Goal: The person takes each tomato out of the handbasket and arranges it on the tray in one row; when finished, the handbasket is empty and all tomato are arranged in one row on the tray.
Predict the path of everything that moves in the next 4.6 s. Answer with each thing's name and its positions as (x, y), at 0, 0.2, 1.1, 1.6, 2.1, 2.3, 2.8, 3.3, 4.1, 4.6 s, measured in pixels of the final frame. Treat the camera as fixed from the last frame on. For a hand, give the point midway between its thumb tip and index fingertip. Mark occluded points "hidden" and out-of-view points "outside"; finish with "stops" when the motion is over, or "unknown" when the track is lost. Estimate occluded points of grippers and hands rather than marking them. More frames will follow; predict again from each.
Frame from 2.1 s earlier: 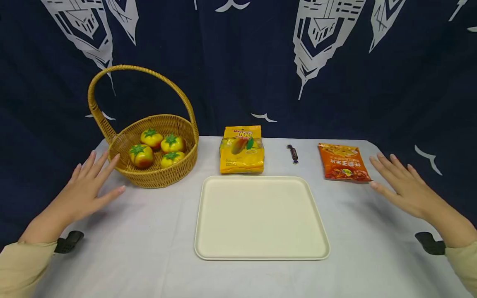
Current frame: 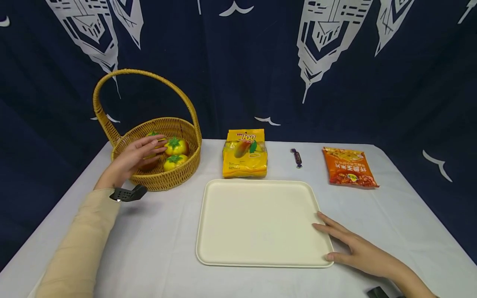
yellow-red tomato: (175, 163) (175, 163) (175, 161) (171, 156) (212, 145) (247, 160) (296, 182) (300, 187) stops
left hand: (166, 139) (172, 143) (181, 160) (174, 150) (218, 141) (254, 156) (305, 182) (310, 187) (308, 177) (235, 141)

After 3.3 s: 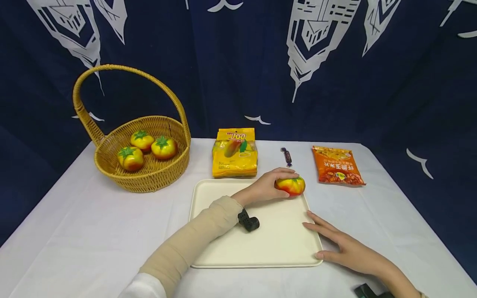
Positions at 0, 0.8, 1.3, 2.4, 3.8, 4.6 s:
yellow-red tomato: (164, 148) (164, 148) (164, 148) (164, 148) (170, 144) (254, 173)
left hand: (300, 186) (298, 176) (225, 140) (165, 135) (173, 137) (261, 169)

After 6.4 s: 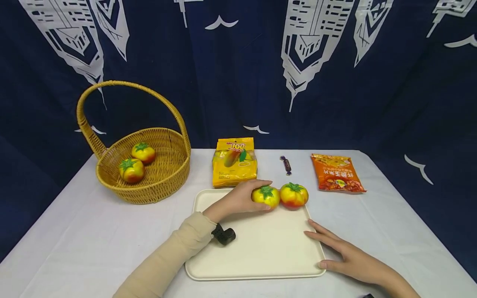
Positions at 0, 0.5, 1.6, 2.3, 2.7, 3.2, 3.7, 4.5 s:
yellow-red tomato: (132, 171) (132, 171) (132, 171) (132, 171) (132, 171) (132, 171) (136, 174) (141, 178)
left hand: (276, 195) (272, 195) (187, 157) (120, 146) (130, 150) (139, 155) (148, 162) (156, 171)

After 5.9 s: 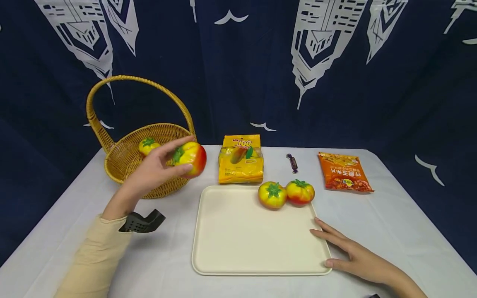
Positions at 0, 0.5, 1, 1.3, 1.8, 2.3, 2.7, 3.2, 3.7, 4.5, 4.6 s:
yellow-red tomato: (189, 160) (237, 188) (241, 194) (243, 195) stops
left hand: (198, 152) (248, 181) (254, 190) (257, 192) (256, 193) (249, 191) (207, 163) (147, 121) (146, 128) (157, 141) (159, 143)

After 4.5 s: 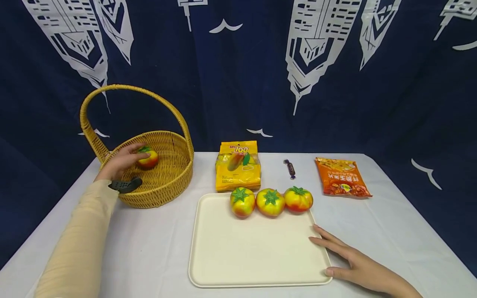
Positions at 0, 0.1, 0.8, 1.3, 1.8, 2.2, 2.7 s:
yellow-red tomato: (148, 158) (147, 159) (148, 157) (153, 144) (183, 170) (207, 197) (213, 203)
left hand: (153, 149) (154, 151) (157, 149) (160, 135) (190, 165) (216, 195) (226, 202)

